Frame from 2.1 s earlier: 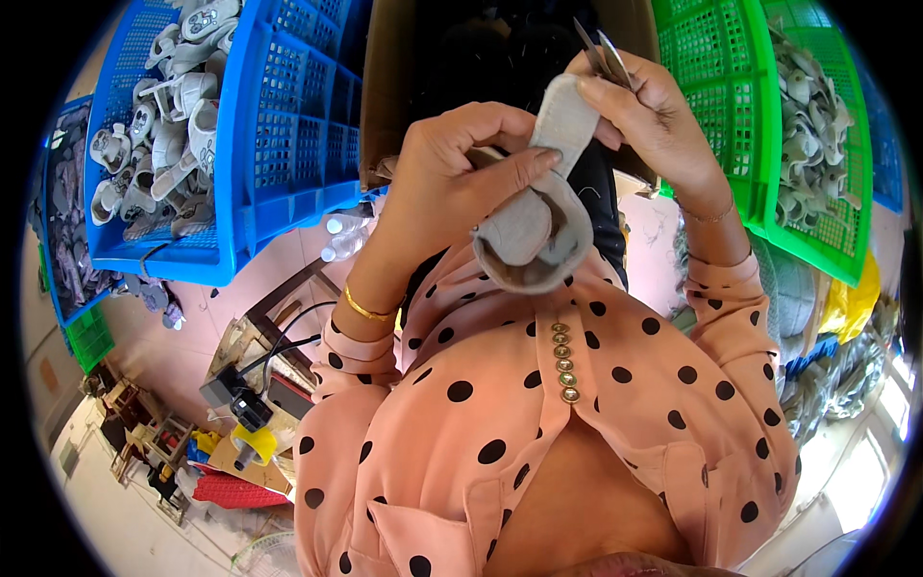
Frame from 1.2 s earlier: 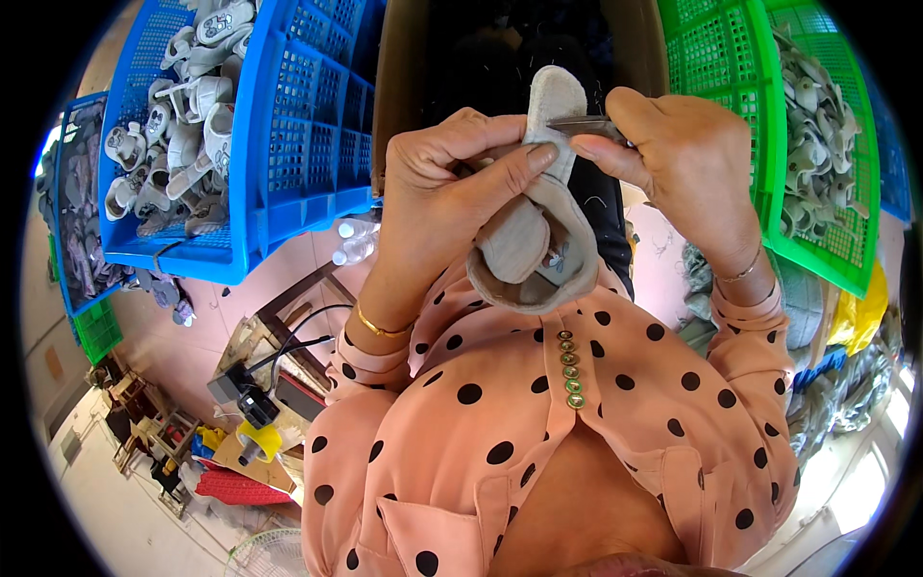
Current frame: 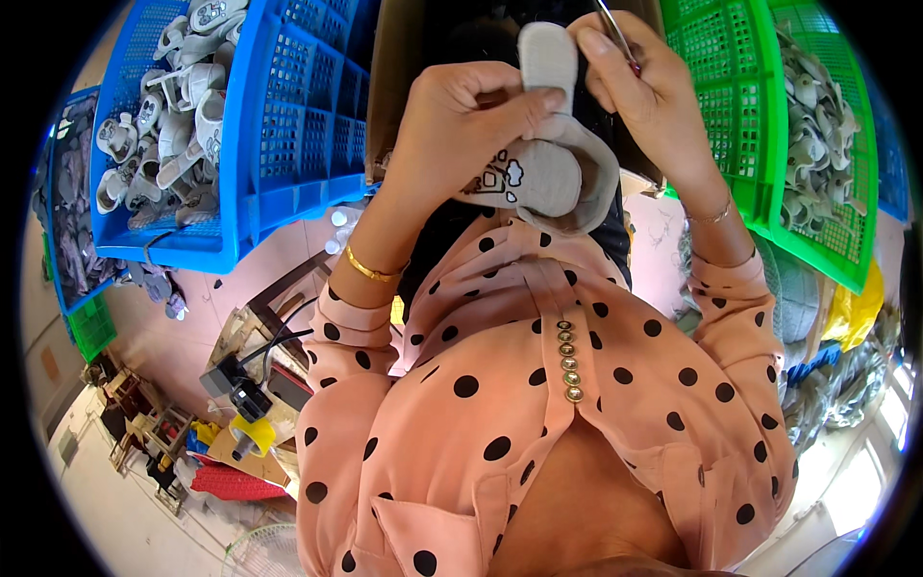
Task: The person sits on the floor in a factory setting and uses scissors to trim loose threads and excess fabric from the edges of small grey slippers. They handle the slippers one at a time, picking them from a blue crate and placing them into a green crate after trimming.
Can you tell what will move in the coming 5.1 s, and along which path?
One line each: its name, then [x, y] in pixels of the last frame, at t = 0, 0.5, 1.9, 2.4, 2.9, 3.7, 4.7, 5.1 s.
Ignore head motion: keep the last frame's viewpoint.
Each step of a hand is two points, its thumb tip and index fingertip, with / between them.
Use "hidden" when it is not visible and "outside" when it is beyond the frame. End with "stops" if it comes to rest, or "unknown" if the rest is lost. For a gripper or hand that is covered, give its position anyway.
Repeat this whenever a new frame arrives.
small grey slipper with tractor patch: [548, 166] [541, 194] [553, 211] [559, 199] [562, 190] [534, 208] [543, 210] [550, 199]
metal thread snips: [614, 35] [569, 124] [610, 112] [603, 99] [601, 95] [559, 138] [584, 110] [593, 102]
left hand: [553, 101]/[542, 117] [532, 88]/[517, 123] [550, 107]/[536, 138] [498, 105]/[503, 117] [519, 126]/[519, 118] [505, 99]/[507, 128] [514, 102]/[513, 137] [522, 136]/[524, 141]
right hand: [581, 37]/[569, 39] [568, 148]/[624, 130] [581, 146]/[605, 119] [559, 127]/[577, 135] [554, 114]/[574, 122] [570, 165]/[603, 130] [574, 143]/[619, 122] [559, 139]/[583, 132]

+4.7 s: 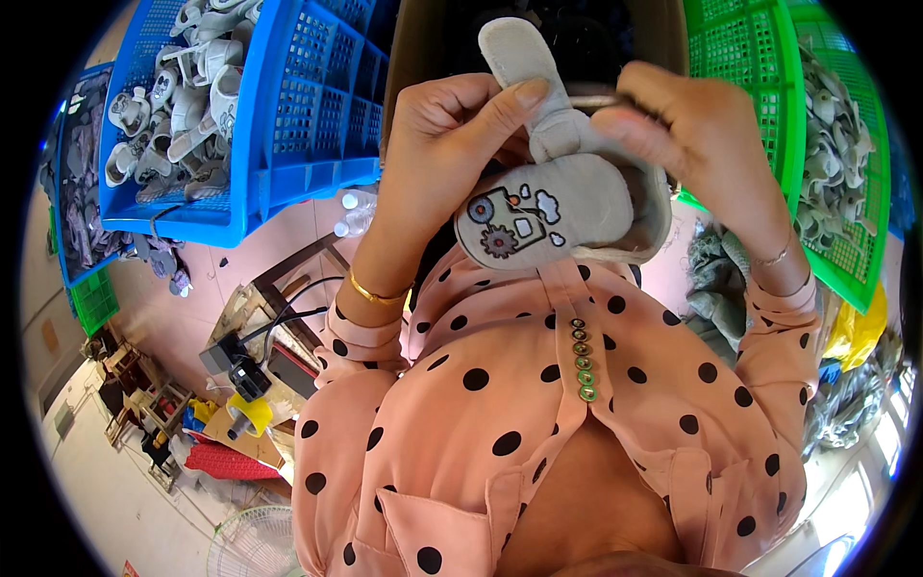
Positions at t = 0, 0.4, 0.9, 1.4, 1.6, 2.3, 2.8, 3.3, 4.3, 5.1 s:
small grey slipper with tractor patch: [562, 199] [570, 190] [565, 167] [565, 124] [578, 115] [603, 72] [637, 80] [722, 72] [575, 123] [541, 235]
metal thread snips: [609, 102] [618, 95] [640, 83] [669, 97] [685, 98] [690, 75] [663, 118] [794, 123] [675, 150] [580, 179]
left hand: [540, 88]/[535, 124] [545, 123]/[546, 129] [410, 60]/[402, 41] [447, 86]/[436, 42] [431, 65]/[394, 23] [406, 5]/outside [538, 176]/[557, 163] outside [530, 134]/[514, 88] [515, 203]/[522, 196]
right hand: [597, 134]/[643, 117] [583, 129]/[606, 125] [596, 103]/[624, 113] [612, 90]/[640, 102] [629, 85]/[651, 95] [661, 67]/[676, 58] [665, 114]/[673, 97] [766, 92]/[776, 88] [636, 134]/[636, 129] [550, 189]/[557, 178]

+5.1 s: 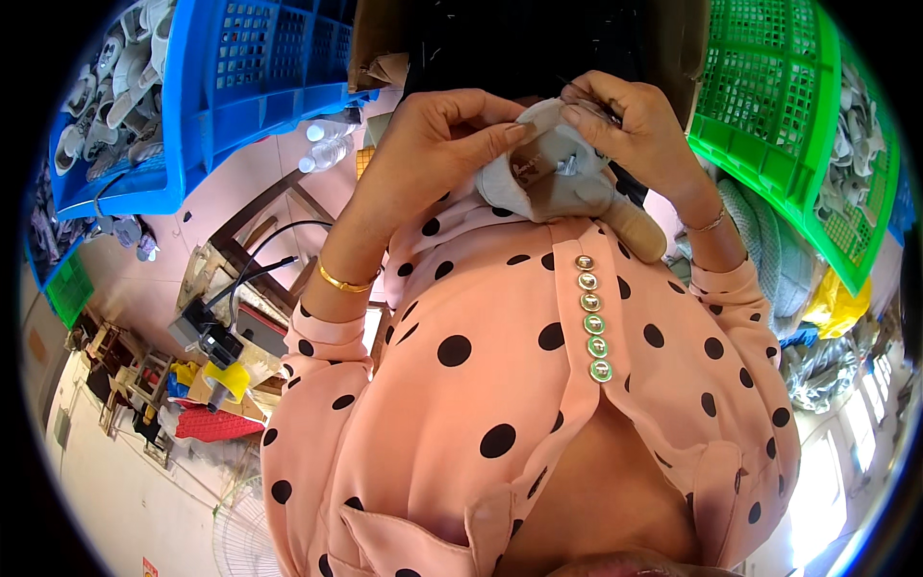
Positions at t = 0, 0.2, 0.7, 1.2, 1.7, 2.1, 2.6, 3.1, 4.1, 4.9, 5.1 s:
metal thread snips: [600, 110] [604, 102] [593, 138] [567, 130] [567, 132] [594, 115] [598, 113] [595, 100] [593, 118] [612, 78] [591, 124]
left hand: [523, 131]/[531, 123] [532, 137]/[538, 130] [524, 139]/[531, 136] [521, 142]/[530, 136] [523, 150]/[530, 140] [525, 149]/[534, 143] [539, 129]/[542, 111] [551, 122]/[546, 120] [517, 128]/[527, 118] [520, 136]/[535, 123] [518, 134]/[532, 124]
right hand: [565, 118]/[571, 106] [574, 120]/[573, 118] [574, 161]/[613, 131] [557, 149]/[601, 126] [558, 150]/[596, 130] [572, 123]/[590, 120] [567, 120]/[579, 128] [576, 112]/[574, 118] [565, 139]/[612, 112] [597, 101]/[613, 100] [575, 143]/[625, 124]

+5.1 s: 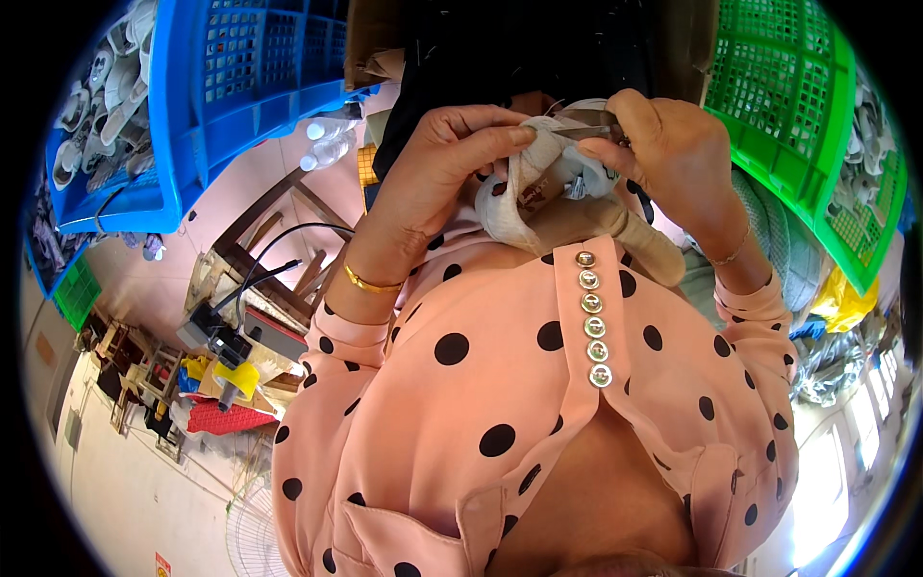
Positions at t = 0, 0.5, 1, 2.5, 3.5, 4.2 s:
metal thread snips: [594, 125] [580, 124] [603, 119] [598, 116] [568, 138] [614, 105]
left hand: [518, 138]/[533, 125] [521, 140]/[534, 126] [519, 139]/[533, 123] [537, 151]/[552, 138] [534, 139]/[545, 132] [536, 135]/[541, 114]
right hand: [577, 147]/[630, 125] [575, 142]/[635, 133] [587, 144]/[641, 128] [587, 134]/[619, 120] [571, 134]/[574, 113] [606, 122]/[620, 124]

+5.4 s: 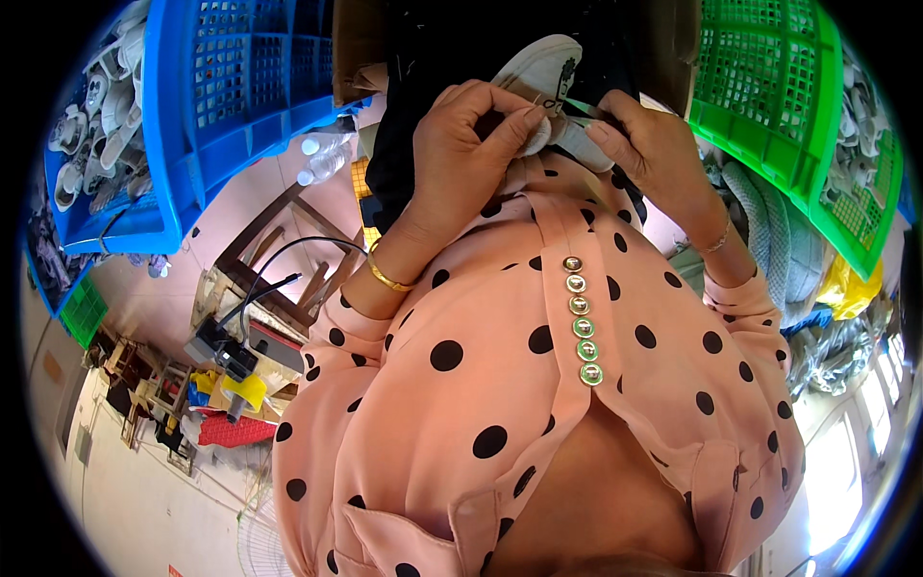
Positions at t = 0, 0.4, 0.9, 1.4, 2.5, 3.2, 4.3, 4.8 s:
small grey slipper with tractor patch: [548, 108] [548, 107] [518, 114] [535, 97] [521, 143] [514, 127] [556, 118] [563, 122]
metal thread snips: [588, 114] [571, 124] [567, 112] [573, 110] [561, 80] [541, 40] [620, 95] [622, 100]
left hand: [535, 119]/[526, 118] [537, 118]/[523, 120] [486, 114]/[487, 92] [520, 140]/[526, 125] [488, 141]/[488, 120] [417, 47]/[414, 39] [536, 112]/[547, 93] [549, 104]/[556, 88]
right hand: [581, 131]/[602, 119] [564, 138]/[615, 125] [545, 130]/[544, 142] [555, 132]/[550, 150] [531, 109]/[537, 105] [517, 65]/[533, 71] [588, 95]/[592, 112] [605, 113]/[639, 108]

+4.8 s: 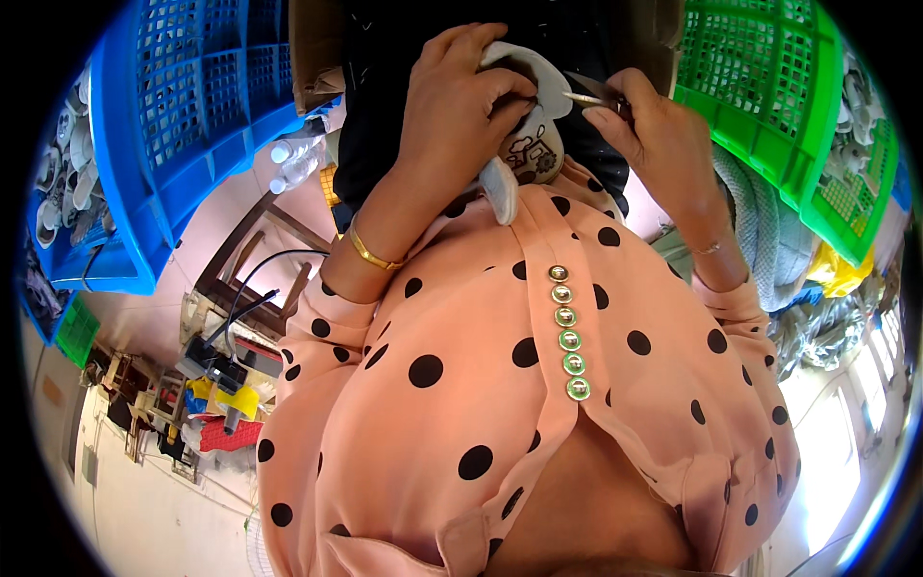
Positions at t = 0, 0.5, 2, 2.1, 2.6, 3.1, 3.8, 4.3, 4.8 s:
small grey slipper with tractor patch: [534, 121] [530, 124] [535, 128] [535, 128] [534, 132] [506, 113] [526, 128] [534, 128] [524, 132]
metal thread snips: [597, 95] [573, 102] [555, 103] [555, 103] [546, 107] [556, 60] [589, 63] [592, 58] [588, 56]
left hand: [517, 103]/[525, 84] [523, 107]/[528, 89] [526, 105]/[528, 94] [527, 105]/[528, 94] [530, 104]/[531, 93] [407, 42]/[363, 6] [474, 87]/[498, 70] [512, 84]/[524, 65] [527, 87]/[530, 74]
right hand: [578, 111]/[616, 103] [579, 115]/[622, 110] [566, 113]/[609, 108] [566, 113]/[609, 109] [561, 111]/[593, 103] [534, 83]/[564, 48] [589, 82]/[595, 60] [592, 78]/[598, 82] [581, 74]/[582, 73]

